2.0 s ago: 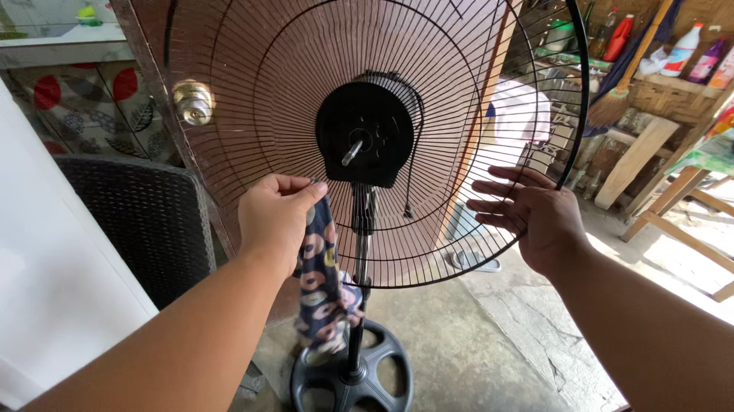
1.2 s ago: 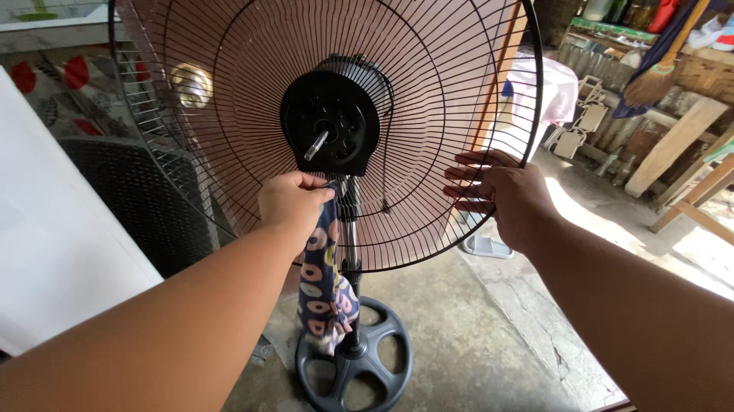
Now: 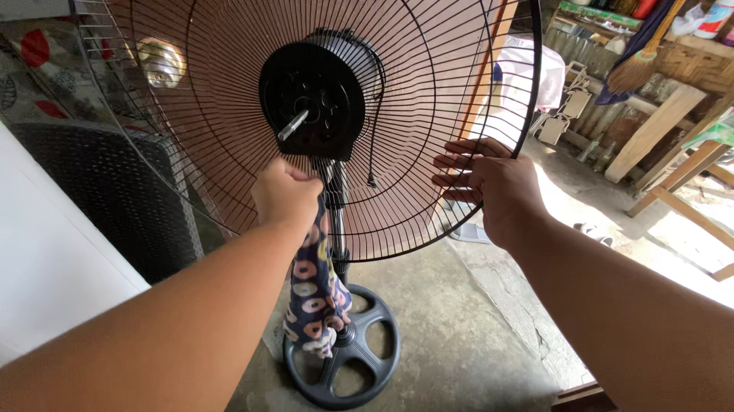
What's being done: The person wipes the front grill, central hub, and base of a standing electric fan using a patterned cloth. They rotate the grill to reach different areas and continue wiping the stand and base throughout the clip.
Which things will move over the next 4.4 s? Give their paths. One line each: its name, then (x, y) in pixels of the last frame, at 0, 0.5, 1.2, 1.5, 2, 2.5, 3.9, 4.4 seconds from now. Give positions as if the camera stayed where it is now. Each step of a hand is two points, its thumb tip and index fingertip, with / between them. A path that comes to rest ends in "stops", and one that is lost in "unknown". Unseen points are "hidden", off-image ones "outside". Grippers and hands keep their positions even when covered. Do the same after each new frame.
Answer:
navy patterned cloth: (314, 286) (337, 281) (371, 298) (333, 256) (268, 265) (261, 265) (291, 278) (282, 268)
black standing fan with wire grill: (315, 114) (317, 111) (317, 111) (317, 111) (317, 111) (317, 111) (302, 105) (293, 103)
left hand: (317, 180)/(304, 182) (336, 202)/(331, 199) (308, 172)/(306, 172) (301, 167)/(294, 178) (274, 176)/(287, 184) (286, 178)/(289, 184) (122, 140)/(140, 103) (115, 145)/(132, 111)
right hand: (476, 181)/(451, 150) (416, 271)/(420, 287) (363, 220)/(359, 231) (340, 152)/(339, 156) (282, 178)/(282, 182) (292, 179)/(295, 175) (307, 178)/(316, 186) (303, 180)/(308, 177)

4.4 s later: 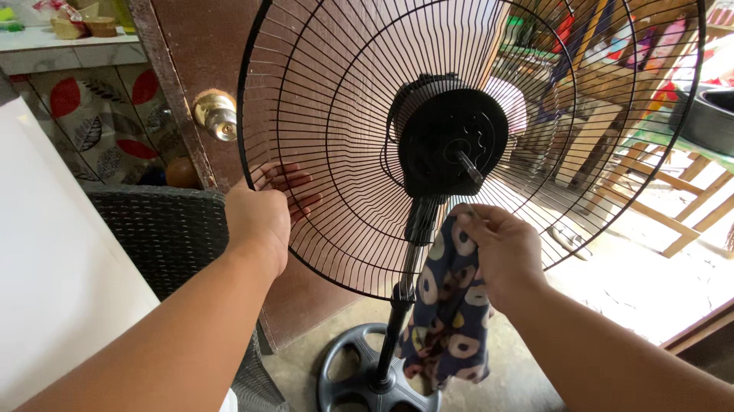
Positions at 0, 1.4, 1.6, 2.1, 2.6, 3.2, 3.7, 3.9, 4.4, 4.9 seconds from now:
navy patterned cloth: (452, 303) (452, 300) (456, 298) (460, 308) (464, 311) (453, 303) (457, 303) (457, 303) (463, 298) (465, 296)
right hand: (464, 216)/(458, 214) (446, 203)/(458, 212) (451, 201)/(465, 210) (458, 220)/(474, 229) (450, 211)/(452, 210) (447, 211)/(439, 214) (447, 208)/(460, 208) (447, 206)/(459, 203) (448, 204)/(462, 206) (450, 200)/(457, 206)

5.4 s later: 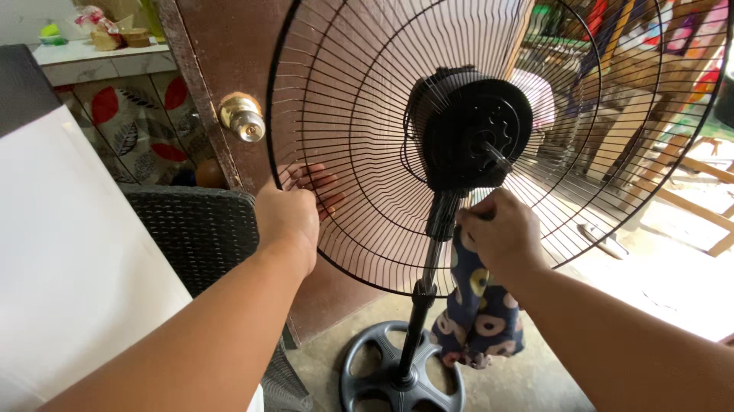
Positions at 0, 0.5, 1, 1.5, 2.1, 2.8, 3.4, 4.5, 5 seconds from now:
navy patterned cloth: (478, 303) (462, 297) (496, 282) (509, 292) (474, 275) (481, 278) (483, 283) (476, 274) (467, 280)
left hand: (308, 198)/(316, 166) (319, 241)/(311, 240) (491, 210)/(484, 206) (503, 222)/(488, 230) (459, 186)/(458, 192) (462, 196)/(453, 202) (466, 190)/(472, 213) (435, 190)/(446, 190) (442, 189)/(442, 202)
right hand: (458, 214)/(473, 219) (460, 218)/(464, 223) (496, 194)/(487, 191) (491, 198)/(486, 206) (562, 309)/(562, 321) (587, 199)/(584, 199) stops

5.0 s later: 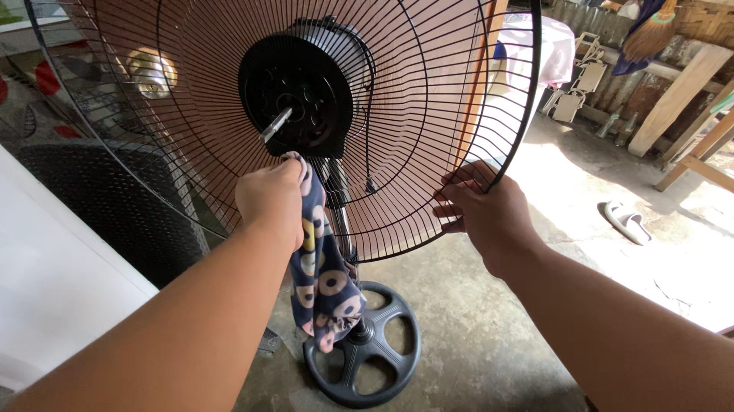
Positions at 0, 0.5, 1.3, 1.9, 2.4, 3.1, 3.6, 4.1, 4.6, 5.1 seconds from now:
navy patterned cloth: (321, 261) (313, 262) (307, 271) (325, 273) (327, 280) (343, 287) (343, 263) (327, 281) (300, 274) (311, 271)
black standing fan with wire grill: (300, 106) (301, 106) (301, 109) (297, 110) (301, 107) (294, 109) (294, 109) (288, 103) (290, 103) (279, 87)
left hand: (296, 163)/(304, 178) (306, 154)/(312, 171) (315, 164)/(305, 181) (311, 175)/(329, 199) (327, 189)/(325, 203) (383, 193)/(381, 191) (316, 167)/(325, 180) (272, 108)/(283, 151) (290, 110)/(288, 137) (285, 93)/(277, 133)
right hand: (445, 185)/(444, 183) (446, 185)/(445, 184) (445, 190)/(442, 184) (444, 189)/(443, 185) (445, 189)/(443, 181) (377, 216)/(378, 201) (352, 181)/(344, 192) (316, 195)/(314, 189) (303, 181)/(313, 176) (309, 174)/(318, 173)

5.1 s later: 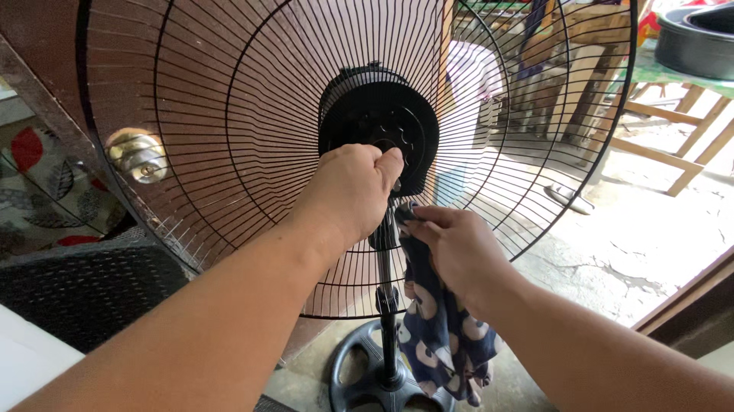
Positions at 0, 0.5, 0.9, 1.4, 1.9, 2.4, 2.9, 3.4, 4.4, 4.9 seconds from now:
navy patterned cloth: (439, 320) (432, 317) (426, 317) (429, 318) (442, 327) (424, 315) (444, 320) (442, 312) (422, 308) (488, 318)
black standing fan with wire grill: (378, 140) (381, 142) (379, 141) (375, 143) (379, 143) (381, 144) (380, 155) stops
left hand: (403, 145)/(381, 186) (402, 149)/(384, 189) (398, 149)/(382, 187) (398, 149)/(380, 187) (400, 149)/(381, 194) (400, 150)/(385, 186) (356, 160)/(369, 204) (428, 238)/(416, 250) (377, 210)/(392, 228) (464, 242)/(475, 252)
right hand: (410, 221)/(404, 217) (411, 231)/(407, 223) (411, 222)/(407, 219) (408, 223)/(403, 217) (410, 239)/(402, 236) (408, 222)/(401, 212) (417, 237)/(403, 243) (428, 244)/(422, 244) (550, 272)/(519, 257) (504, 295)/(471, 279)

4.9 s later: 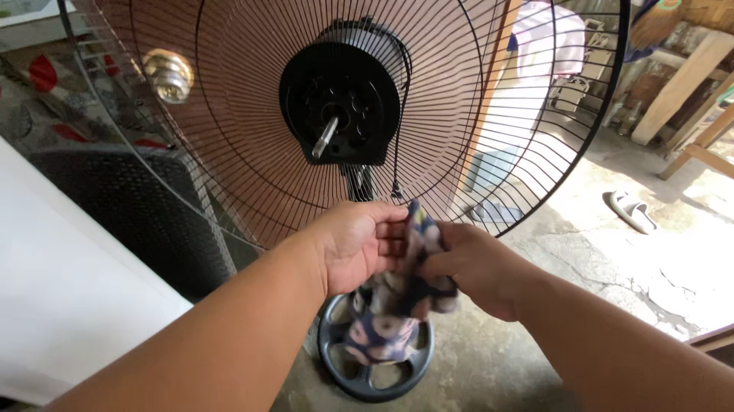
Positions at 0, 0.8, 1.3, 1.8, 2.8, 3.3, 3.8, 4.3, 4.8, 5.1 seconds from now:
navy patterned cloth: (401, 286) (479, 158) (399, 216) (390, 231) (418, 218) (482, 261) (502, 379) (401, 372) (323, 271) (317, 277)
black standing fan with wire grill: (342, 114) (342, 114) (345, 109) (349, 106) (342, 111) (351, 113) (351, 113) (351, 113) (358, 108) (360, 107)
left hand: (402, 212)/(413, 224) (339, 177)/(305, 177) (369, 168)/(364, 172) (374, 167)/(359, 167) (375, 169)/(326, 168) (367, 208)/(363, 217) (474, 306)/(474, 292) (356, 245)/(355, 247) (330, 177)/(323, 178) (330, 165)/(322, 172)
right hand: (419, 268)/(402, 249) (520, 136)/(494, 138) (406, 155)/(395, 160) (400, 171)/(392, 175) (448, 175)/(439, 180) (517, 204)/(502, 202) (525, 295)/(522, 290) (496, 274)/(511, 243) (521, 184)/(525, 187) (515, 185)/(522, 187)

